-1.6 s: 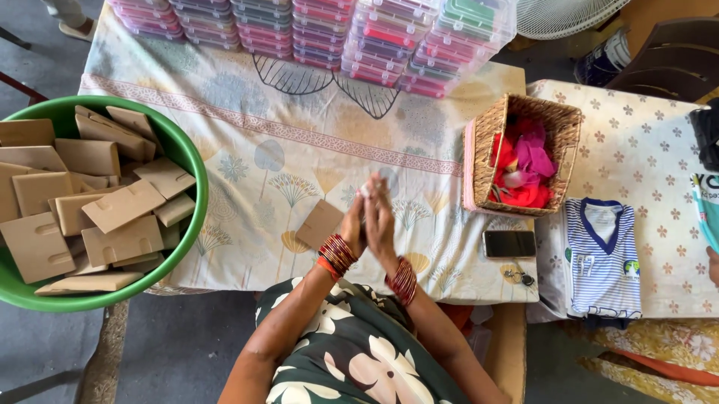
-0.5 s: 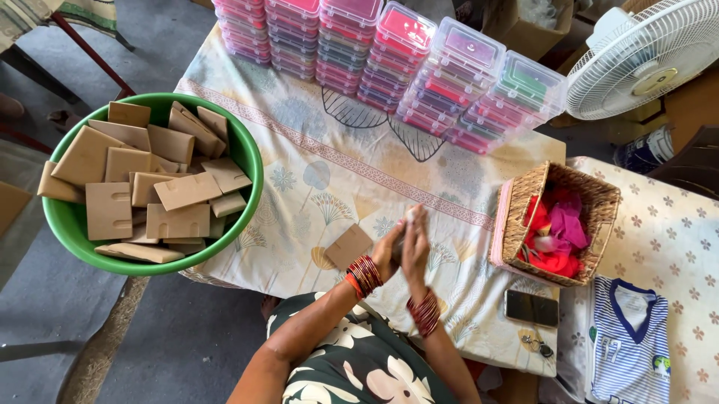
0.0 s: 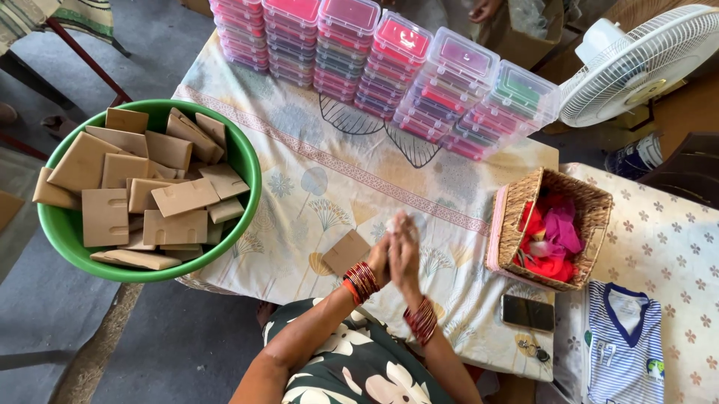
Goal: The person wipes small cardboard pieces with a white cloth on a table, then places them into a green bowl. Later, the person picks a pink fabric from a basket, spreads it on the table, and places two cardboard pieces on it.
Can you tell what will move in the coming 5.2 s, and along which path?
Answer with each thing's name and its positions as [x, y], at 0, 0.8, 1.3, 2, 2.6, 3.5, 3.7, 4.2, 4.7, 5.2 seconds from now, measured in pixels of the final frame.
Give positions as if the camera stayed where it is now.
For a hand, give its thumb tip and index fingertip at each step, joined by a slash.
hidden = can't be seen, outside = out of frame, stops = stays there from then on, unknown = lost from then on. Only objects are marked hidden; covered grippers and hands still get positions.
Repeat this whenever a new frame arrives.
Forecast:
brown cardboard piece: [393, 239] [391, 255] [397, 251] [388, 231] [388, 234] [401, 251] [395, 236] [400, 243] [388, 253] [392, 258]
small white cloth: [393, 226] [408, 214] [418, 207] [385, 236] [382, 240] [423, 215] [391, 243] [406, 236] [403, 224] [412, 219]
left hand: [387, 231]/[404, 226] [392, 230]/[409, 234] [394, 229]/[409, 221] [384, 227]/[401, 230] [382, 229]/[398, 235] [402, 235]/[415, 237] [391, 226]/[406, 233] [401, 233]/[414, 229] [392, 231]/[406, 226] [393, 236]/[407, 239]
right hand: [394, 234]/[396, 214] [410, 222]/[418, 206] [417, 214]/[422, 200] [387, 246]/[395, 226] [383, 254]/[387, 233] [424, 224]/[431, 211] [390, 255]/[399, 232] [406, 250]/[416, 233] [404, 234]/[411, 217] [414, 229]/[423, 212]

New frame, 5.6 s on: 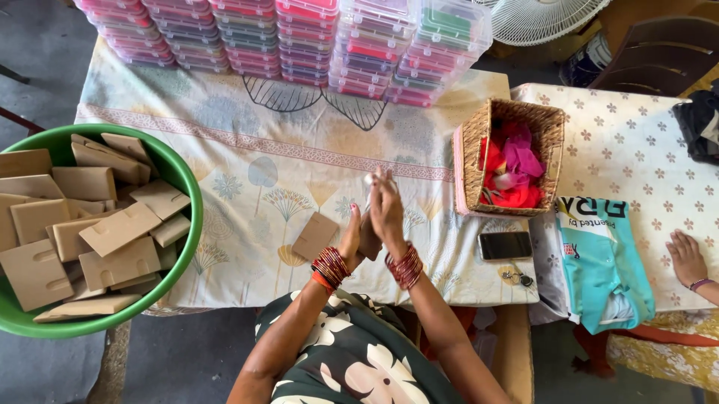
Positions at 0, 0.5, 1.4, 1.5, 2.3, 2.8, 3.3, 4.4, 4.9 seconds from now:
brown cardboard piece: [368, 235] [366, 234] [361, 210] [364, 220] [369, 222] [376, 230] [373, 231] stops
small white cloth: [370, 181] [368, 189] [359, 221] [368, 204] [383, 188] [393, 198] [386, 198] [379, 187] [381, 187]
left hand: [351, 205]/[372, 211] [345, 205]/[367, 204] [355, 203]/[368, 202] [362, 205]/[369, 201] [368, 210]/[375, 207] [369, 219]/[375, 211] [365, 218]/[365, 207] stops
right hand: [371, 188]/[371, 171] [374, 193]/[378, 173] [360, 231]/[364, 206] [371, 213]/[377, 190] [387, 199]/[389, 180] [403, 194]/[404, 176] [403, 196]/[394, 184] [381, 197]/[387, 177] [384, 197]/[387, 177]

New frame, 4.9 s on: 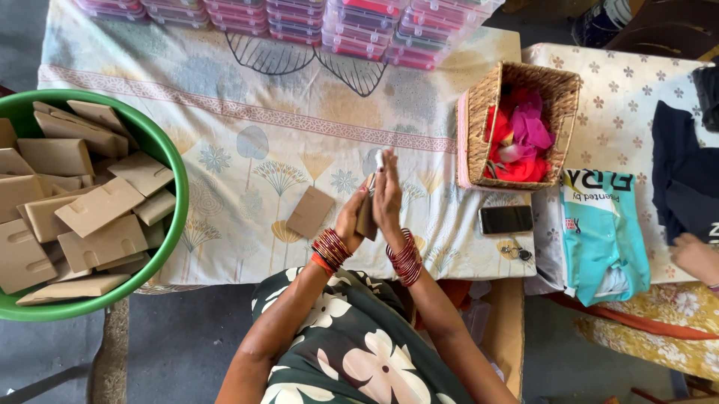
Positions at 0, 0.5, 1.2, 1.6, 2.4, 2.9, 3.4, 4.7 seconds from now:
brown cardboard piece: [366, 211] [366, 210] [349, 195] [363, 210] [357, 185] [357, 182] [351, 202] [352, 201]
small white cloth: [380, 162] [379, 160] [347, 186] [375, 162] [343, 199] [345, 193] [351, 181] [349, 176]
left hand: [362, 190]/[374, 178] [360, 185]/[372, 175] [342, 180]/[356, 174] [355, 187]/[365, 178] [340, 186]/[353, 180] [340, 183]/[359, 183] stops
right hand: [382, 173]/[386, 151] [380, 170]/[386, 147] [352, 196]/[355, 173] [375, 171]/[383, 150] [344, 211]/[348, 182] [345, 208]/[351, 180] [356, 193]/[360, 169] [354, 189]/[352, 165]

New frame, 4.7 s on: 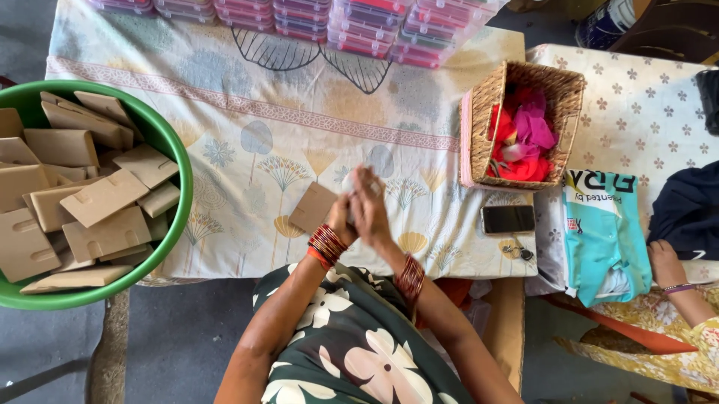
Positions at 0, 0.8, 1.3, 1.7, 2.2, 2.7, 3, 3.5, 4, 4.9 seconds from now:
brown cardboard piece: [353, 208] [363, 219] [365, 220] [356, 218] [356, 197] [361, 192] [358, 218] [362, 219] [366, 222] [357, 190]
small white cloth: [351, 182] [370, 173] [373, 170] [355, 180] [346, 194] [341, 202] [364, 174] [370, 166] [374, 166] [342, 202]
left hand: [345, 191]/[364, 190] [361, 193]/[374, 190] [358, 195]/[373, 190] [350, 194]/[368, 192] [344, 191]/[361, 185] [339, 189]/[357, 191] [354, 193]/[370, 191] [356, 193]/[371, 190] [357, 196]/[373, 194] [337, 186]/[357, 188]
right hand: [355, 195]/[354, 171] [372, 184]/[376, 162] [374, 180]/[379, 160] [357, 189]/[361, 165] [350, 202]/[353, 177] [344, 213]/[345, 187] [366, 186]/[370, 164] [370, 176]/[375, 155] [372, 176]/[378, 155] [342, 211]/[339, 188]

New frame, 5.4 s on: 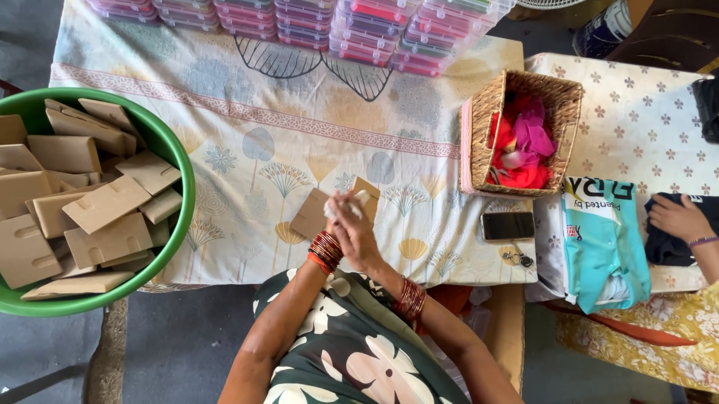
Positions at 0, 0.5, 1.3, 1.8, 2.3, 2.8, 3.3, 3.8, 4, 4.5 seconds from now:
brown cardboard piece: [364, 198] [366, 201] [357, 224] [363, 205] [364, 203] [360, 199] [358, 199] [358, 196] [353, 207] [357, 199]
small white cloth: [339, 208] [340, 206] [359, 190] [351, 207] [343, 212] [340, 213] [336, 215] [347, 205] [356, 192] [348, 204]
left hand: [343, 194]/[366, 196] [350, 199]/[362, 191] [350, 201]/[370, 203] [347, 199]/[365, 199] [345, 200]/[358, 202] [341, 196]/[355, 197] [336, 198]/[349, 195] [343, 196]/[359, 200] stops
right hand: [342, 217]/[342, 192] [338, 220]/[334, 196] [360, 199]/[361, 176] [355, 218]/[358, 193] [342, 224]/[342, 198] [341, 224]/[339, 199] [338, 225]/[335, 201] [346, 221]/[349, 197] [355, 205]/[354, 184] [350, 214]/[349, 191]

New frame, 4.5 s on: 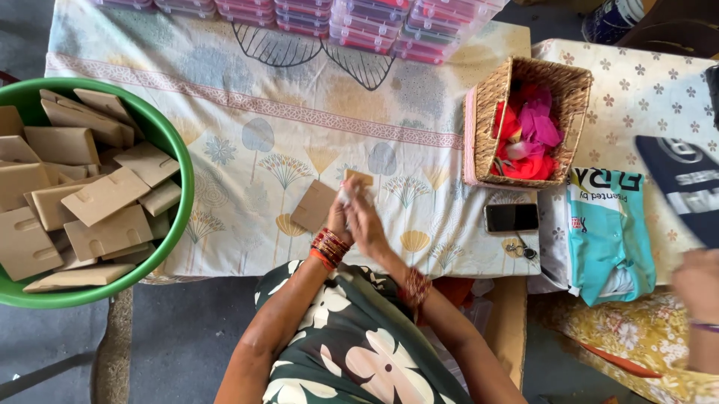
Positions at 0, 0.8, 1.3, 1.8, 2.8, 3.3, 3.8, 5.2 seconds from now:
brown cardboard piece: [357, 189] [360, 208] [364, 212] [369, 218] [357, 212] [353, 212] [364, 193] [362, 215]
small white cloth: [347, 195] [369, 176] [369, 168] [371, 164] [365, 177] [352, 183] [341, 198] [368, 170]
left hand: [342, 188]/[355, 188] [351, 190]/[370, 189] [353, 189]/[373, 188] [357, 190]/[378, 196] [349, 188]/[367, 190] [347, 191]/[364, 193] [345, 196]/[358, 188] [356, 187]/[377, 191]
right hand: [350, 205]/[349, 182] [372, 184]/[376, 165] [370, 173]/[373, 152] [370, 175]/[372, 154] [362, 185]/[360, 164] [352, 196]/[348, 175] [343, 210]/[339, 187] [366, 182]/[369, 160]

